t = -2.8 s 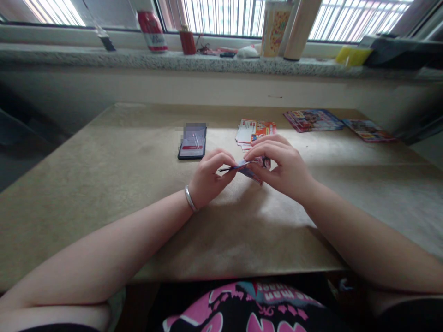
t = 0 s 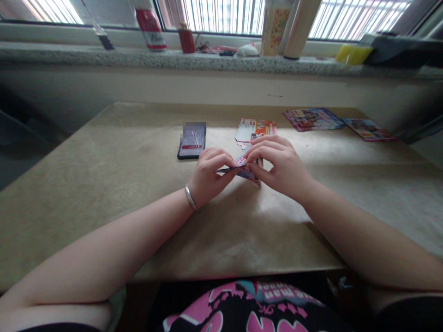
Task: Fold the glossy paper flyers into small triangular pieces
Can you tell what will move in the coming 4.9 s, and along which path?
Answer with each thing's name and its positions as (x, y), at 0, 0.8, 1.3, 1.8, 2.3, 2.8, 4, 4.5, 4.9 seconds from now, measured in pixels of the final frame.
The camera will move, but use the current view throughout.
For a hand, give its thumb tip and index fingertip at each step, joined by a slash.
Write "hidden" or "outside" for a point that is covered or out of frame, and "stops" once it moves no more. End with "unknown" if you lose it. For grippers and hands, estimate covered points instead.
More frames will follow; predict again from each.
colorful glossy paper flyer: (243, 169) (243, 169) (243, 168) (244, 166) (245, 148) (238, 150) (241, 155) stops
left hand: (242, 169)/(234, 170) (241, 167)/(232, 170) (241, 167)/(232, 169) (238, 165)/(231, 166) (220, 154)/(218, 135) (226, 157)/(222, 143) (237, 174)/(238, 172) (231, 173)/(235, 172) (238, 178)/(238, 176)
right hand: (248, 165)/(248, 166) (252, 162)/(250, 164) (253, 161)/(252, 164) (252, 160)/(250, 157) (253, 168)/(252, 170) (259, 157)/(262, 156) (265, 174)/(258, 171) (258, 175)/(252, 167) (260, 166)/(256, 169)

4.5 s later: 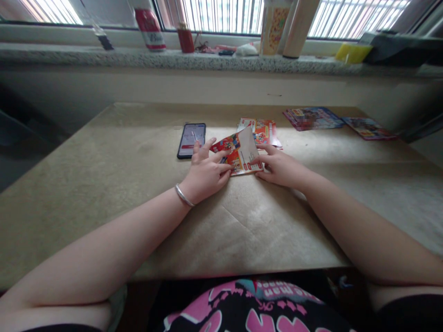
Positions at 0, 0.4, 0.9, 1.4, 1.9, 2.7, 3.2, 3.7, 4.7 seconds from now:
colorful glossy paper flyer: (239, 153) (241, 155) (246, 158) (242, 159) stops
left hand: (231, 172)/(235, 171) (237, 178)/(238, 175) (243, 185)/(245, 175) (235, 174)/(239, 168) (237, 179)/(241, 174) (240, 183)/(246, 177) (241, 186)/(249, 180) stops
right hand: (258, 174)/(252, 166) (259, 165)/(256, 168) (260, 173)/(254, 170) (262, 168)/(259, 170) (253, 168)/(255, 166) (255, 156)/(262, 138) (256, 150)/(261, 156) (252, 157)/(257, 159) (248, 156)/(253, 151)

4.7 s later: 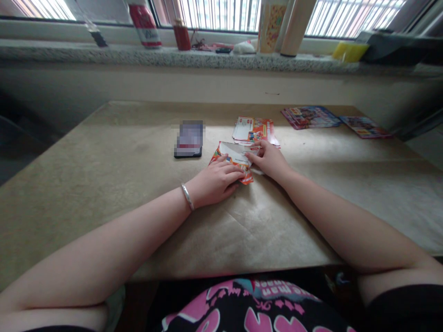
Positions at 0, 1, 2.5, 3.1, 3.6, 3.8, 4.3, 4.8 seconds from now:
colorful glossy paper flyer: (237, 160) (239, 164) (243, 166) (241, 165) (240, 167) (237, 170) (232, 169) (232, 167)
left hand: (238, 184)/(246, 178) (232, 181)/(245, 156) (237, 189)/(246, 172) (237, 190)/(248, 178) (242, 191)/(241, 150) (241, 191)/(239, 145) (238, 183)/(238, 146) (238, 178)/(236, 147)
right hand: (246, 155)/(250, 150) (244, 158)/(255, 164) (244, 160)/(252, 159) (245, 162)/(254, 162) (244, 167)/(251, 165) (244, 169)/(247, 167) (245, 168)/(240, 166) (238, 172)/(235, 160)

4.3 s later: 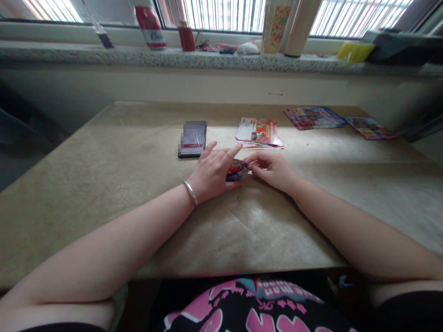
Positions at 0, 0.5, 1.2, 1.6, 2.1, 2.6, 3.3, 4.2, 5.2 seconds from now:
colorful glossy paper flyer: (236, 170) (237, 167) (238, 163) (236, 163) (239, 158) (240, 160) (239, 157) (242, 160) (241, 162)
left hand: (241, 184)/(243, 147) (243, 178)/(241, 147) (239, 168)/(244, 150) (243, 165)/(242, 160) (241, 165)/(241, 163) (241, 166)/(240, 161) (237, 167)/(235, 167) (240, 167)/(236, 170) (240, 166)/(234, 169)

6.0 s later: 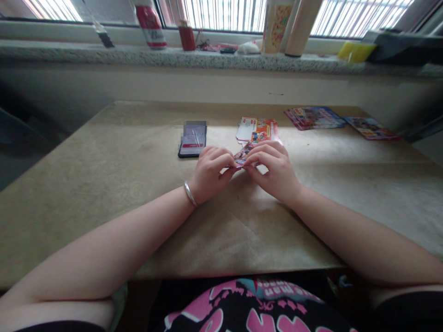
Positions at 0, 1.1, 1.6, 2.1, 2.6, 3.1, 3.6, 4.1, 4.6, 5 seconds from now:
left hand: (241, 166)/(234, 170) (236, 164)/(230, 168) (235, 163)/(230, 167) (233, 162)/(233, 163) (224, 165)/(235, 171) (236, 171)/(241, 162) (238, 172)/(234, 173) (242, 181)/(246, 178) stops
right hand: (247, 165)/(246, 167) (254, 161)/(252, 162) (252, 161)/(251, 162) (259, 151)/(264, 143) (261, 148)/(263, 148) (265, 167)/(253, 162) (260, 171)/(255, 174) (255, 168)/(251, 169) (255, 168)/(253, 169) (258, 170)/(256, 171)

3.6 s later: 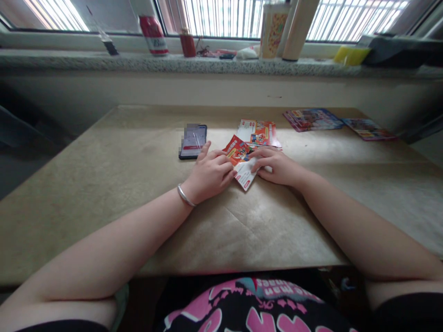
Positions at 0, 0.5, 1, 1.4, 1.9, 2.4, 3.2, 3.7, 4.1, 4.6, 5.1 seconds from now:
colorful glossy paper flyer: (242, 160) (241, 161) (240, 161) (241, 162) (240, 163) (240, 163) (240, 164) (241, 164) (240, 164) (239, 171) (235, 168)
left hand: (236, 173)/(233, 174) (241, 182)/(245, 178) (241, 181)/(244, 179) (242, 182)/(243, 180) (240, 182)/(242, 181) (242, 189)/(243, 183) (243, 191)/(246, 183) (243, 191)/(243, 183) (244, 188)/(240, 185) (236, 182)/(244, 155) (240, 183)/(241, 148)
right hand: (258, 172)/(253, 174) (254, 168)/(250, 169) (254, 169)/(251, 170) (257, 171)/(255, 171) (255, 170)/(254, 171) (253, 166)/(251, 166) (248, 160)/(251, 157) (246, 159)/(248, 154) (246, 164)/(255, 163) (246, 168)/(248, 167) (246, 166)/(241, 168)

